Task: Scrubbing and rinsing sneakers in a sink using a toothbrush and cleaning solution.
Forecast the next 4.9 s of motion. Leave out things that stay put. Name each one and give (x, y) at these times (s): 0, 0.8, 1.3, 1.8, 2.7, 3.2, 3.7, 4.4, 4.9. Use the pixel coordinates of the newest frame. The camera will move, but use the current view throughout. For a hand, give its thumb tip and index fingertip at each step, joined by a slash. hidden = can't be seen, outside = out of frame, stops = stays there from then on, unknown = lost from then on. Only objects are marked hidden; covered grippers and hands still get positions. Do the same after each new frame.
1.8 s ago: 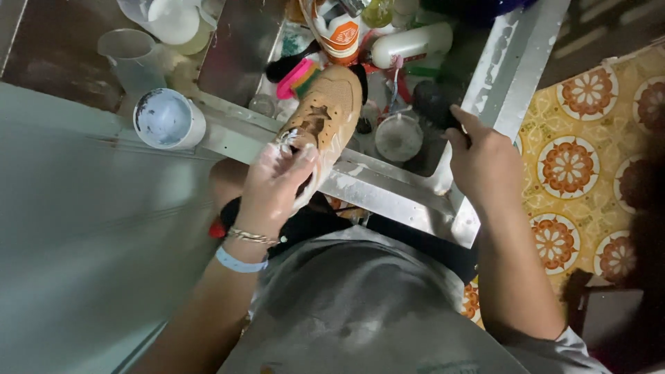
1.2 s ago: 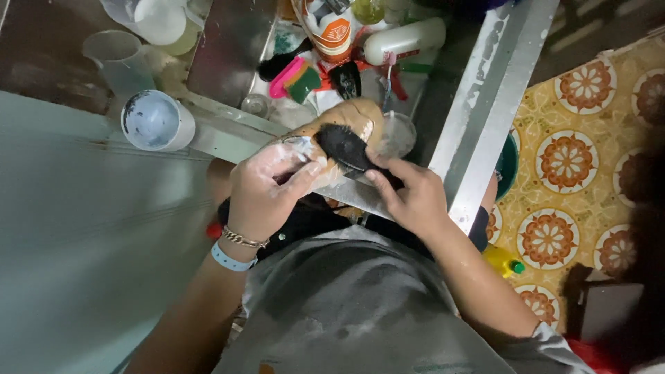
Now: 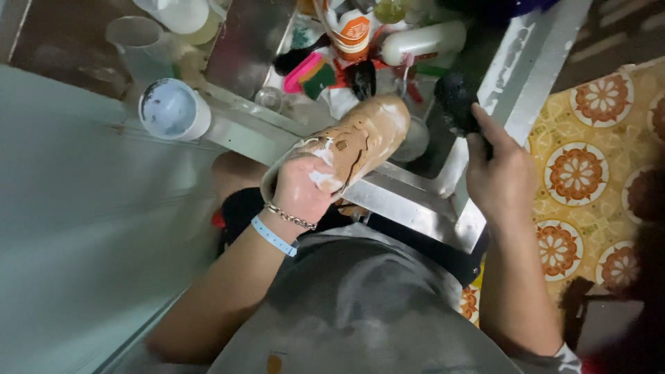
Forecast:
tan suede sneaker: (348, 148) (368, 146) (369, 139) (369, 150) (365, 142) (374, 143) (355, 144) (367, 131) (363, 141)
black scrub brush: (460, 109) (401, 141) (368, 154) (436, 120) (438, 144) (374, 172) (383, 122) (287, 179) (388, 133)
left hand: (331, 170)/(321, 159) (329, 134)/(361, 126) (325, 135)/(358, 123) (331, 138)/(363, 130) (389, 192)/(383, 187) (404, 219)/(412, 183) (406, 222)/(404, 175) (402, 217)/(410, 184) (411, 213)/(402, 186)
right hand: (471, 142)/(472, 113) (414, 160)/(420, 150) (394, 172)/(397, 159) (432, 146)/(434, 135) (437, 172)/(438, 166) (408, 173)/(417, 171) (398, 144)/(405, 135) (313, 179)/(310, 172) (401, 157)/(407, 151)

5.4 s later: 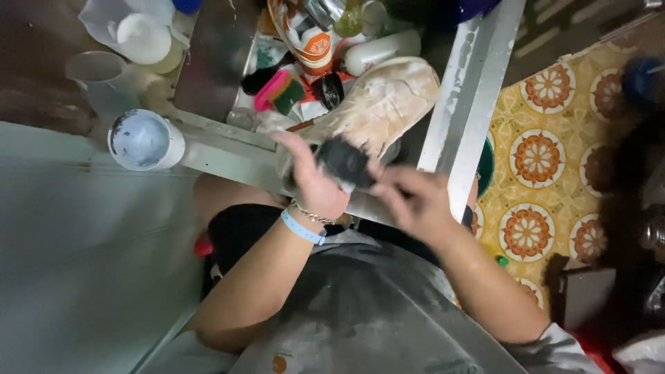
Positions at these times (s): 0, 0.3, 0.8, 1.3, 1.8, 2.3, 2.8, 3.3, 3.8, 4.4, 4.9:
tan suede sneaker: (366, 119) (369, 114) (368, 121) (370, 126) (366, 133) (370, 129) (368, 135) (361, 128) (357, 115) (339, 131) (286, 79)
black scrub brush: (353, 166) (346, 176) (402, 138) (360, 179) (387, 138) (366, 170) (371, 138) (377, 156) (397, 125) (392, 139) (376, 142)
left hand: (277, 140)/(332, 108) (259, 137)/(330, 99) (339, 139)/(366, 134) (321, 127)/(357, 134) (322, 128)/(366, 120) (310, 126)/(360, 126) (314, 128)/(358, 132) (293, 132)/(337, 143) (309, 60)/(356, 66) (305, 131)/(343, 131) (265, 104)/(278, 90)
right hand: (377, 177)/(380, 168) (376, 181)/(381, 172) (413, 157)/(413, 146) (389, 179)/(387, 171) (407, 162)/(408, 152) (390, 181)/(389, 165) (395, 158)/(397, 151) (395, 175)/(397, 159) (359, 174)/(388, 133) (398, 147)/(394, 127) (372, 152)/(375, 151)

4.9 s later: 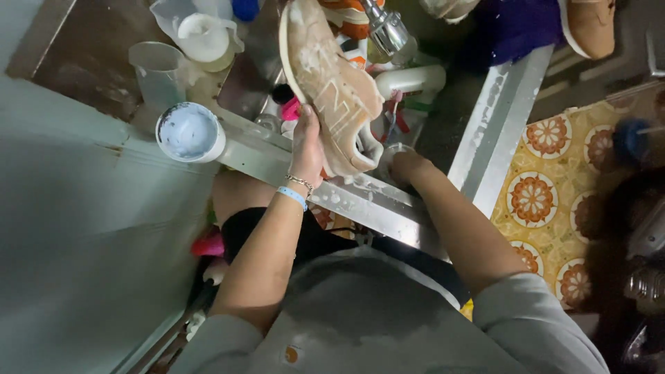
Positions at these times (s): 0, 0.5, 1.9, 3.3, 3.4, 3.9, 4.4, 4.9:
tan suede sneaker: (330, 88) (349, 86) (358, 89) (367, 87) (371, 99) (362, 87) (369, 92) (385, 105)
black scrub brush: (410, 158) (396, 158) (386, 162) (380, 157) (372, 173) (378, 163) (390, 173) (421, 150)
left hand: (309, 108)/(319, 97) (327, 98)/(338, 92) (341, 90)/(341, 89) (346, 90)/(341, 87) (353, 95)/(346, 86) (338, 104)/(339, 96) (349, 104)/(348, 99) (358, 108)/(360, 108)
right hand: (389, 170)/(391, 170) (427, 177)/(424, 163) (402, 178)/(402, 177) (389, 180)/(385, 167) (380, 187)/(376, 183) (386, 179)/(380, 182) (408, 193)/(403, 191) (427, 169)/(427, 164)

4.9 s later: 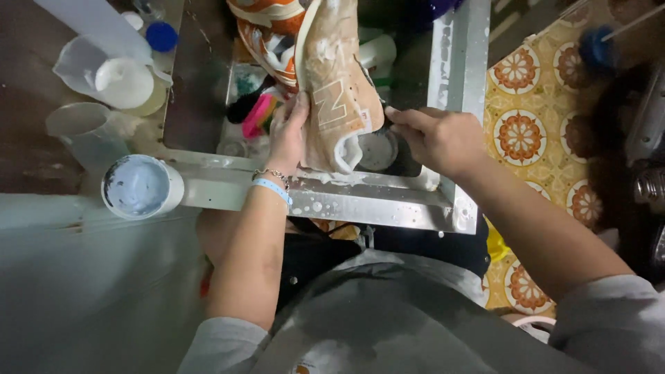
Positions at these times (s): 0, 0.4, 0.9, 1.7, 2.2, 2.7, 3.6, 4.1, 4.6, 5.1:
tan suede sneaker: (335, 83) (338, 85) (338, 91) (354, 103) (353, 107) (361, 112) (344, 104) (347, 107) (323, 109) (335, 199)
black scrub brush: (386, 116) (364, 147) (360, 172) (369, 162) (376, 167) (368, 167) (399, 98) (376, 160) (377, 124) (384, 191)
left hand: (307, 95)/(311, 95) (313, 87)/(317, 88) (310, 92)/(308, 93) (322, 99)/(335, 99) (318, 104)/(327, 101) (326, 110)/(339, 113) (313, 95)/(322, 95) (313, 102)/(314, 96) (308, 125)/(309, 107) (305, 179)/(316, 151)
right hand: (398, 133)/(396, 129) (398, 155)/(397, 153) (382, 192)/(382, 194) (399, 178)/(392, 167) (403, 186)/(396, 165) (383, 196)/(383, 168) (411, 125)/(393, 106) (389, 183)/(381, 176) (378, 146)/(373, 156) (376, 201)/(380, 200)

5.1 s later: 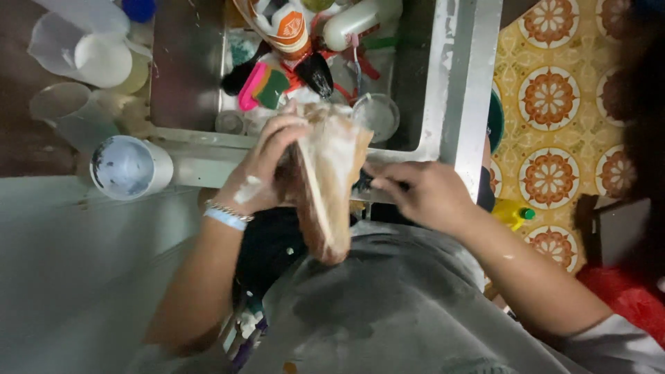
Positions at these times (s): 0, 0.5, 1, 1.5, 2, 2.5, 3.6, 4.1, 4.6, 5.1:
tan suede sneaker: (327, 177) (307, 175) (310, 179) (273, 168) (256, 179) (250, 188) (225, 200) (232, 195) (248, 184) (246, 187)
black scrub brush: (366, 182) (342, 162) (343, 138) (329, 59) (337, 102) stops
pink and blue toothbrush: (357, 64) (357, 64) (357, 64) (357, 64) (371, 43) (406, 1) (30, 23) (293, 78) (179, 107) (150, 149)
left hand: (296, 155)/(306, 125) (332, 177)/(311, 93) (323, 177)/(321, 100) (267, 173)/(203, 123) (262, 183)/(174, 136) (259, 184)/(224, 179) (229, 212)/(197, 201) (237, 203)/(199, 196) (241, 187)/(205, 167) (242, 191)/(209, 171)
right hand: (370, 180)/(376, 179) (365, 170)/(359, 145) (374, 163)/(361, 130) (375, 78)/(363, 62) (362, 57)/(378, 57) (391, 26)/(396, 17) (56, 17)/outside (308, 84)/(315, 76) (210, 75)/(187, 72) (155, 103)/(148, 121)

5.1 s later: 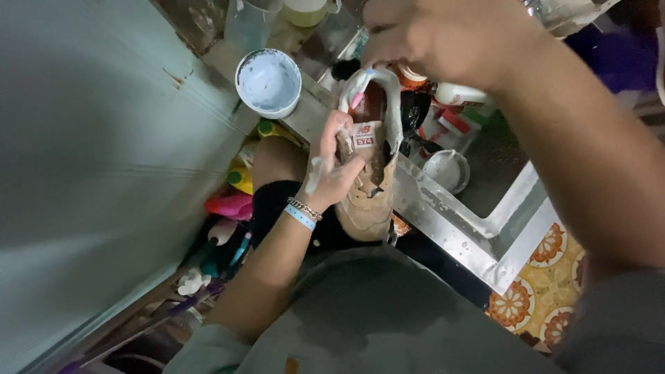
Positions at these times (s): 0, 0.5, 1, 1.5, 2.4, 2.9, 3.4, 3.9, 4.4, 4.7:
pink and blue toothbrush: (369, 75) (367, 78) (420, 63) outside (405, 46) (407, 72) (387, 80) (369, 102) (381, 80) (394, 110)
left hand: (356, 157)/(352, 124) (359, 157)/(355, 123) (361, 155)/(351, 119) (360, 156)/(353, 121) (340, 130)/(342, 134) (340, 132)/(343, 131) (343, 135)/(345, 134) (339, 137)/(344, 134) stops
right hand: (400, 47)/(375, 54) (398, 63)/(373, 62) (448, 41)/(444, 34) outside outside (429, 65)/(422, 60) (404, 70)/(399, 65) (385, 90)/(385, 91) (396, 77)/(388, 67) (402, 114)/(408, 105)

